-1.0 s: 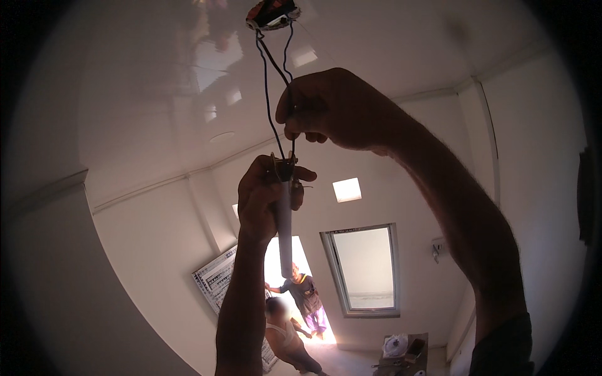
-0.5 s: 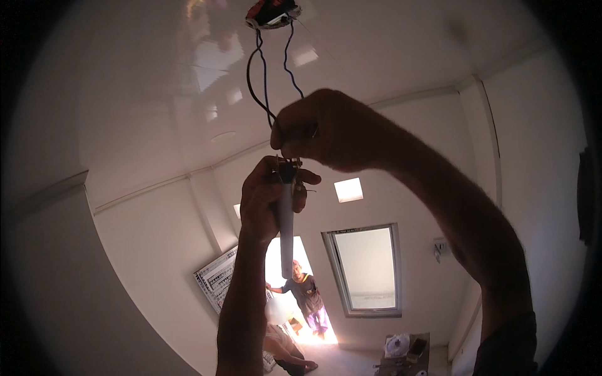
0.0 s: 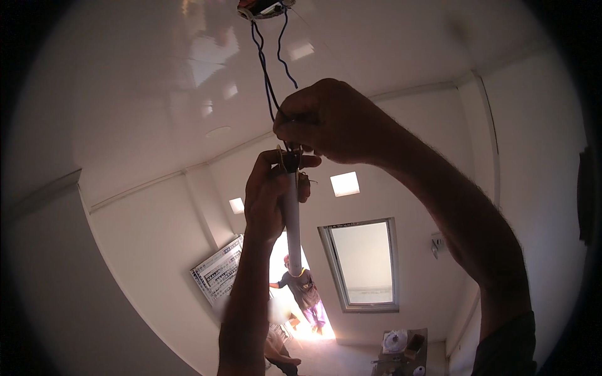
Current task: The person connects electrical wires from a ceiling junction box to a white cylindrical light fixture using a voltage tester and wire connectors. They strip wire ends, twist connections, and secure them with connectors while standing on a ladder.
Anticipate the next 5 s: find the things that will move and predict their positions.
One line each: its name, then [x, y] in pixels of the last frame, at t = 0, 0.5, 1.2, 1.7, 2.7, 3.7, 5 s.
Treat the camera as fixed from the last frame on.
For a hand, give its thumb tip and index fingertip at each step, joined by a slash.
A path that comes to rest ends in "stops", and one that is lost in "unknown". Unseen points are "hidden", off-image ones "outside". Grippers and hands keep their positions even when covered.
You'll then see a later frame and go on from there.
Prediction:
white cylindrical fixture rod: [293, 212] [294, 216] [297, 215] [298, 207] [289, 204] [293, 203] [271, 187]
blue and black electrical wires: [277, 83] [275, 83] [271, 87] [273, 81] [258, 79] [274, 75] [255, 71]
left hand: [283, 177]/[293, 156] [281, 172]/[291, 152] [283, 171]/[287, 156] [281, 162]/[287, 147] [269, 156]/[279, 144] [271, 155]/[279, 147] [254, 144]/[261, 134]
right hand: [283, 134]/[286, 131] [280, 126]/[291, 129] [264, 107]/[274, 110] [265, 111]/[274, 109] [256, 121]/[274, 114] [287, 96]/[289, 89] [258, 108]/[264, 95]

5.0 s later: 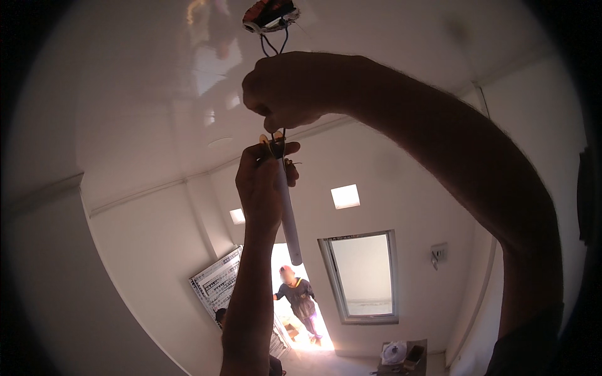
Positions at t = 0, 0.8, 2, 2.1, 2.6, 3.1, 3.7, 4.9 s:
white cylindrical fixture rod: [286, 203] [290, 204] [279, 190] [279, 194] [279, 190] [283, 195] [273, 194] [269, 187]
blue and black electrical wires: [275, 85] [271, 81] [274, 75] [278, 75] [275, 76] [286, 75] [279, 74] [275, 67]
left hand: [270, 159]/[277, 149] [273, 156]/[282, 144] [267, 149]/[268, 139] [268, 150]/[273, 141] [262, 132]/[275, 126] [267, 131]/[278, 126] [265, 129]/[278, 125] [252, 120]/[266, 115]
right hand: [276, 123]/[282, 109] [268, 119]/[277, 111] [277, 107]/[288, 102] [280, 106]/[291, 100] [274, 105]/[279, 101] [294, 110]/[293, 115] [289, 113]/[290, 116] [267, 95]/[277, 94]

